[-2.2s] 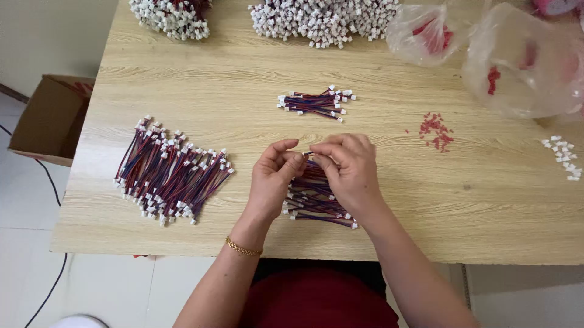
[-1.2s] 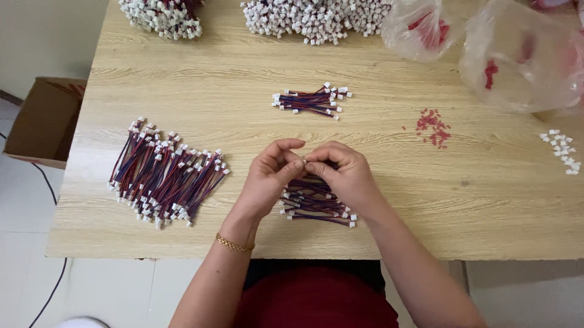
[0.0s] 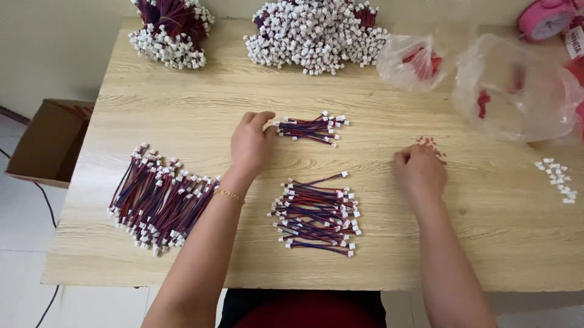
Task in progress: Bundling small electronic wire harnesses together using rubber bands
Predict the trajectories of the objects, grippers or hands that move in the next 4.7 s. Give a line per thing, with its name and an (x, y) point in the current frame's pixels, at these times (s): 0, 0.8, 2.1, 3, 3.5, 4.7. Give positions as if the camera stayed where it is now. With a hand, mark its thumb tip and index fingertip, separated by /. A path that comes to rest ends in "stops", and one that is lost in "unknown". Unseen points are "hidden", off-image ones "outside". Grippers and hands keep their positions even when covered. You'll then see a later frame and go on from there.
red and blue wire harness with white connectors: hidden (303, 123) (331, 189) (321, 189) hidden (322, 185)
left hand: (274, 129)/(272, 116) (283, 133)/(280, 122) (306, 188)/(304, 170) (300, 188)/(302, 173) (276, 142)/(275, 134) (283, 177)/(283, 170)
right hand: (399, 156)/(402, 160) (353, 166)/(353, 159) (313, 191)/(314, 182) (305, 191)/(298, 186) (305, 188)/(302, 184) (385, 178)/(383, 171)

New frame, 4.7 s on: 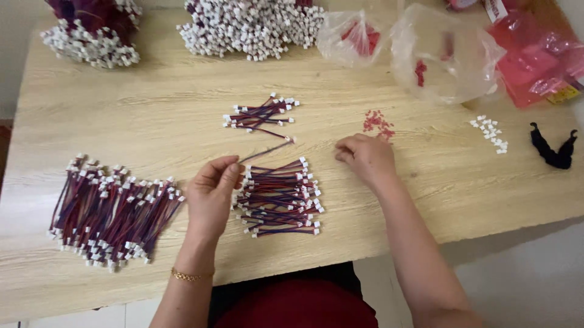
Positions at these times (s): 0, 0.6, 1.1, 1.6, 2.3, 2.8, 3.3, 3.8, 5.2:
red and blue wire harness with white connectors: (265, 152) (275, 165) (269, 171) (281, 171) (281, 177) (283, 180) (280, 180) (281, 179) (277, 170)
left hand: (235, 166)/(235, 159) (247, 172)/(249, 165) (253, 174)/(255, 168) (250, 175)/(246, 164) (255, 180)/(249, 164) (255, 179)/(250, 164) (248, 178)/(243, 161) (252, 179)/(248, 164) (232, 129)/(234, 126)
right hand: (340, 154)/(337, 147) (318, 156)/(322, 152) (275, 173)/(270, 169) (263, 178)/(261, 171) (256, 183)/(253, 177) (258, 182)/(256, 176) (254, 182)/(251, 176) (256, 181)/(256, 175) (350, 149)/(345, 138)

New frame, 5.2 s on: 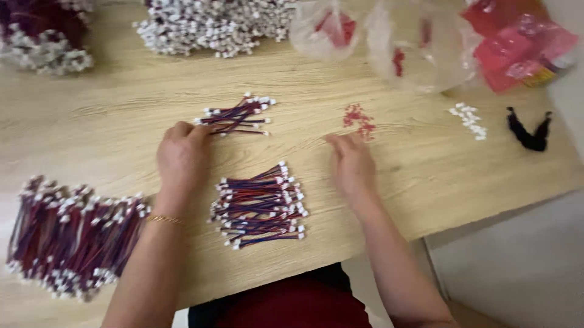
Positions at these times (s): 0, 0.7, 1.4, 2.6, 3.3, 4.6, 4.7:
red and blue wire harness with white connectors: (233, 128) (224, 147) (243, 166) (260, 189) (259, 188) (259, 175) (259, 175)
left hand: (206, 136)/(207, 132) (202, 166)/(197, 155) (222, 185)/(219, 175) (231, 198)/(222, 179) (232, 203)/(224, 178) (202, 132)/(198, 128) (202, 132)/(199, 129)
right hand: (333, 150)/(327, 139) (340, 153)/(343, 146) (292, 168)/(295, 163) (232, 201)/(233, 197) (237, 202)/(230, 196) (342, 134)/(348, 136) (342, 135)/(346, 136)

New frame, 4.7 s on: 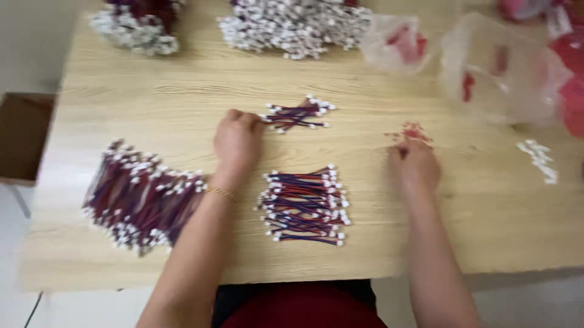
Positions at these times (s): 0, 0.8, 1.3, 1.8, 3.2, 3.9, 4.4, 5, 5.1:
red and blue wire harness with white connectors: hidden (298, 142) (313, 174) (303, 186) (314, 175) (296, 164) stops
red and blue wire harness with white connectors: hidden hidden hidden hidden hidden hidden (291, 112) (301, 136) (301, 138)
left hand: (260, 124)/(258, 121) (272, 155)/(269, 146) (280, 182)/(275, 168) (274, 191)/(270, 178) (291, 177)/(288, 162) (257, 130)/(257, 120) (271, 120)/(267, 113) (275, 141)/(275, 134) (276, 143)/(280, 136)
right hand: (394, 150)/(398, 152) (361, 162)/(363, 157) (290, 184)/(286, 181) (275, 197)/(272, 191) (293, 179)/(291, 170) (384, 133)/(388, 129) (385, 135)/(387, 138) (310, 154)/(310, 147) (299, 154)/(300, 140)

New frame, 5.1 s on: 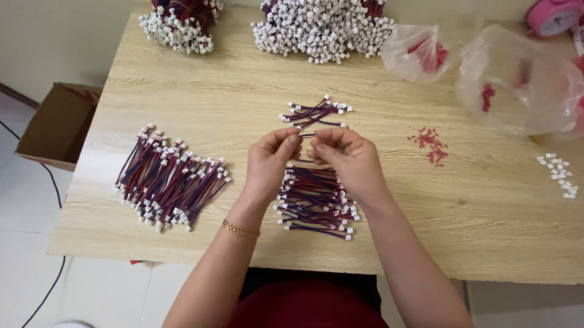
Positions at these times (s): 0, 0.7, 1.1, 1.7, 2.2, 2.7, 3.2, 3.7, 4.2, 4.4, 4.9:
red and blue wire harness with white connectors: (318, 135) (323, 149) (329, 155) (327, 158) (316, 161) (316, 161) (316, 161) hidden hidden hidden hidden
red and blue wire harness with white connectors: hidden hidden hidden hidden hidden (319, 110) (314, 109) (332, 141) (325, 155) (330, 156) (331, 160)
left hand: (295, 137)/(298, 131) (300, 148)/(298, 132) (303, 157)/(303, 137) (306, 160)/(308, 137) (287, 151)/(287, 147) (298, 115)/(298, 106) (292, 111)/(290, 105) (298, 150)/(301, 142) (301, 155)/(298, 140) (305, 154)/(301, 137) (305, 158)/(302, 139)
right hand: (315, 147)/(317, 135) (303, 148)/(303, 148) (304, 157)/(309, 152) (311, 160)/(310, 152) (402, 144)/(410, 138) (408, 137)/(415, 142) (368, 132)/(371, 122) (304, 149)/(306, 145) (302, 157)/(303, 149) (306, 157)/(310, 151) (315, 163)/(311, 157)

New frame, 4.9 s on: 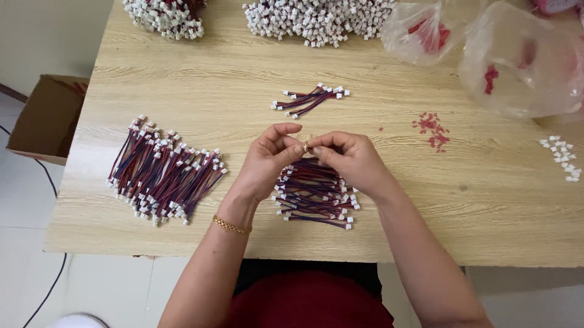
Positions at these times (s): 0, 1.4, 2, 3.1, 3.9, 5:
red and blue wire harness with white connectors: (330, 149) (313, 150) (313, 150) hidden hidden hidden
red and blue wire harness with white connectors: hidden (310, 102) (309, 117) (321, 130) (331, 134) (328, 137)
left hand: (303, 148)/(299, 127) (287, 113)/(285, 109) (279, 117)/(279, 112) (292, 127)/(296, 121) (302, 134)/(298, 121) (302, 135)/(299, 121)
right hand: (314, 153)/(309, 147) (391, 137)/(395, 128) (383, 132)/(385, 130) (305, 131)/(305, 121) (306, 137)/(310, 130) (305, 138)/(305, 131)

